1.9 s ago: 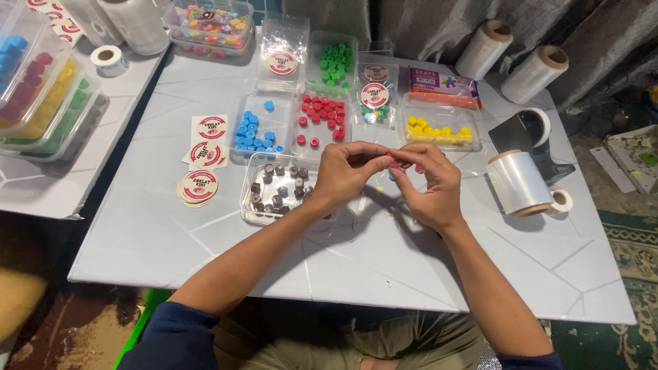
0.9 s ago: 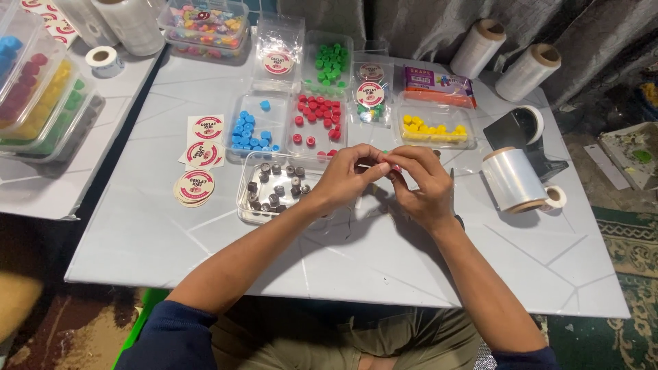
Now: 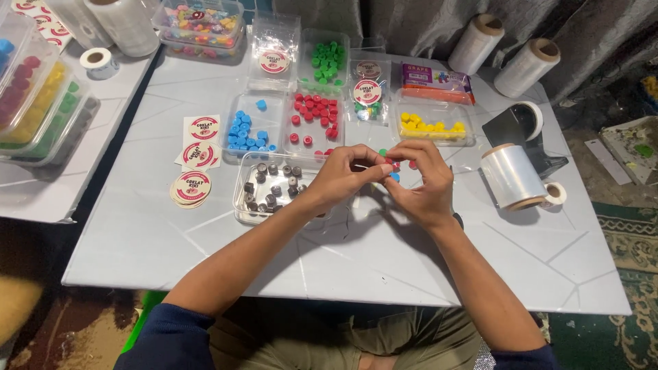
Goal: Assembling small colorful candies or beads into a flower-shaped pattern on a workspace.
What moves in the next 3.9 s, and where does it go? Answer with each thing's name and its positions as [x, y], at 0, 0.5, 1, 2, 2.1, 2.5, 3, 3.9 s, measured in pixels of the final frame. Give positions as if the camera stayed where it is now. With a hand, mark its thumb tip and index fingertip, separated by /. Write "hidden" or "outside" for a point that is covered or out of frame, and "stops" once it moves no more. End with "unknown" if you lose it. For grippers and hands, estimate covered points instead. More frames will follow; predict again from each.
left hand: [392, 171]/[387, 170] [390, 172]/[389, 169] [390, 170]/[388, 168] [390, 165]/[387, 166] [390, 170]/[388, 170] [383, 166]/[376, 144] [383, 166]/[378, 144] [384, 165]/[381, 149]
right hand: [377, 163]/[388, 154] [380, 166]/[378, 163] [380, 166]/[381, 149] [378, 166]/[384, 145] stops

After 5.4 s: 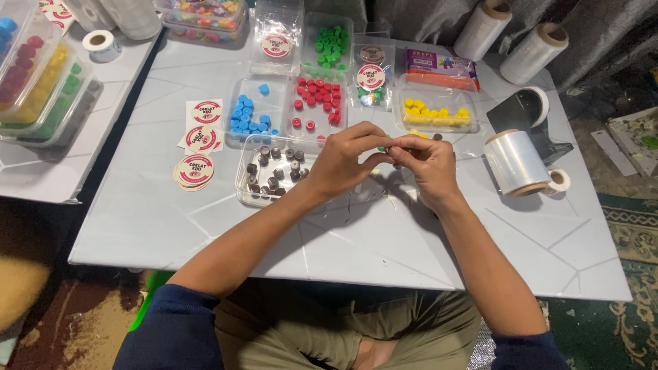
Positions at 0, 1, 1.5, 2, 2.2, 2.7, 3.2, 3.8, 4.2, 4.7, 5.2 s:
small red candy: [389, 150] [394, 146] [390, 148] [386, 149] [392, 152] [388, 151] [388, 147] [386, 150] [385, 150] [388, 149] [425, 126]
left hand: [391, 155]/[396, 142] [401, 159]/[404, 139] [394, 154]/[392, 124] [393, 153]/[392, 125] [394, 154]/[392, 125] [393, 155]/[393, 127] [393, 153]/[394, 128] [390, 154]/[394, 132] [394, 158]/[396, 129] [391, 152]/[394, 129] [392, 143]/[391, 119]
right hand: [388, 149]/[390, 144] [395, 141]/[401, 135] [381, 148]/[390, 141] [386, 149]/[384, 144] [384, 151]/[390, 148] [388, 152]/[383, 147] [387, 152]/[386, 145] [386, 152]/[384, 148] [376, 151]/[381, 145] [378, 154]/[391, 130] [422, 124]/[427, 118]

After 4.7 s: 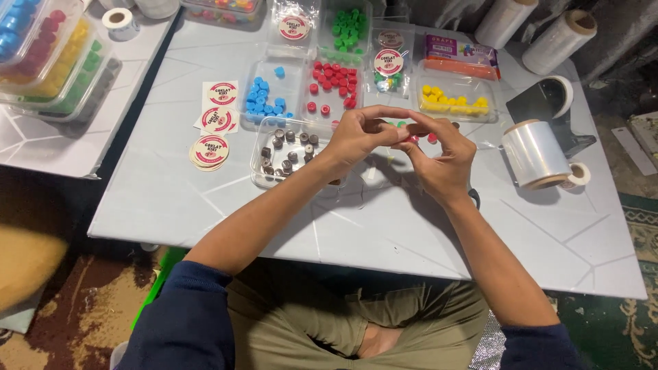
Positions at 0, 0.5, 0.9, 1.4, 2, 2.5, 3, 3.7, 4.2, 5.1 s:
small red candy: [405, 134] [444, 111] [442, 145] hidden hidden hidden hidden hidden hidden [440, 143]
small red candy: [413, 140] [413, 140] [413, 140] [413, 139] [418, 130] [415, 130] [414, 127] stops
left hand: [409, 137]/[412, 113] [410, 127]/[410, 103] [403, 122]/[403, 102] [403, 122]/[405, 103] [411, 137]/[412, 112] [414, 141]/[414, 116] [412, 135]/[417, 114] [406, 125]/[403, 113] [412, 136]/[413, 111] [413, 137]/[415, 111]
right hand: [395, 139]/[410, 114] [441, 110]/[447, 103] [446, 146]/[445, 135] [420, 136]/[417, 129] [417, 129]/[425, 126] [413, 129]/[425, 132] [410, 133]/[423, 112] [395, 138]/[407, 119] [398, 138]/[403, 128] [396, 137]/[408, 121]

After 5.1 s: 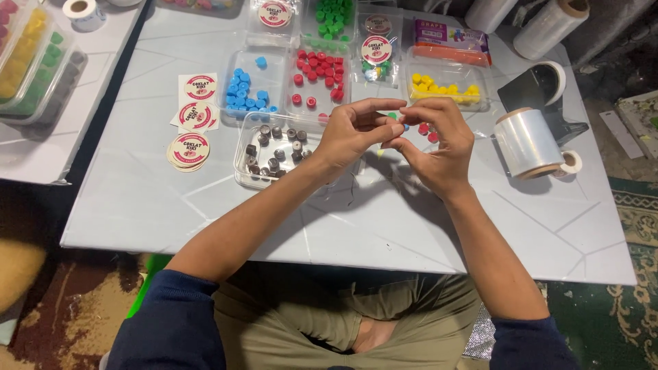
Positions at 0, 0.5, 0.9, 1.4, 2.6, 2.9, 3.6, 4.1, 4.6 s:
right hand: [386, 132]/[398, 115] [392, 132]/[399, 118] [392, 131]/[397, 118] [388, 133]/[400, 107] [394, 131]/[397, 115] [392, 131]/[398, 111] [400, 129]/[386, 121] [409, 130]/[392, 111] [430, 110]/[419, 104]

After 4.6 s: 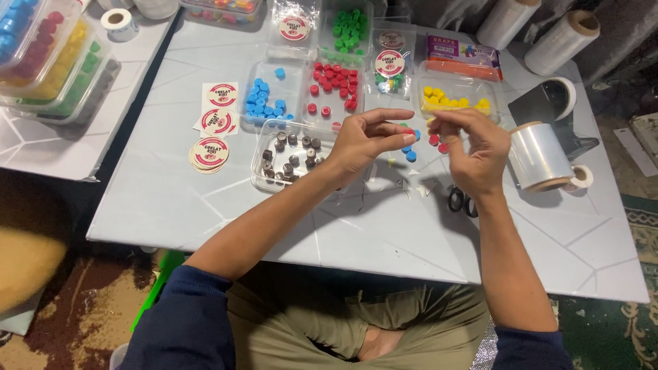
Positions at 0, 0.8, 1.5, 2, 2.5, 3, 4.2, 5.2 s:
small red candy: [409, 133] [432, 125] hidden hidden hidden hidden hidden hidden
left hand: [415, 141]/[410, 115] [410, 129]/[409, 102] [405, 125]/[406, 100] [406, 125]/[407, 100] [396, 121]/[404, 102] [405, 131]/[410, 116] [412, 141]/[413, 114] [408, 140]/[413, 104]
right hand: [443, 120]/[432, 115] [430, 128]/[433, 121] [414, 137]/[409, 130] [410, 135]/[406, 133] [409, 130]/[407, 124] [409, 129]/[410, 123] [401, 145]/[410, 126] [410, 138]/[411, 125]

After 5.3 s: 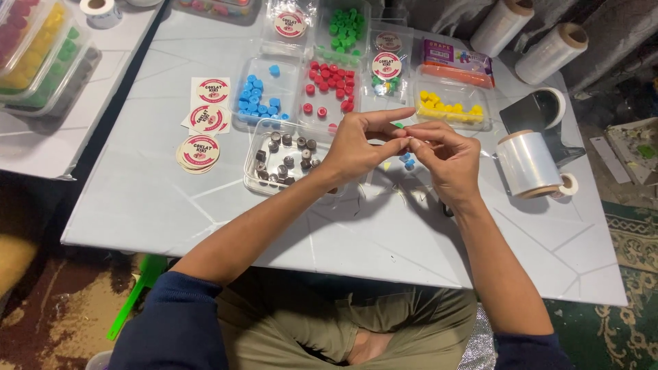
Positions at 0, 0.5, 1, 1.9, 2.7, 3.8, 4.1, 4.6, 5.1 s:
left hand: [409, 144]/[414, 107] [411, 141]/[411, 111] [417, 137]/[420, 122] [412, 140]/[417, 119] [416, 150]/[420, 124] [415, 137]/[419, 122] [418, 133]/[417, 125] [412, 133]/[411, 117] [411, 139]/[412, 120]

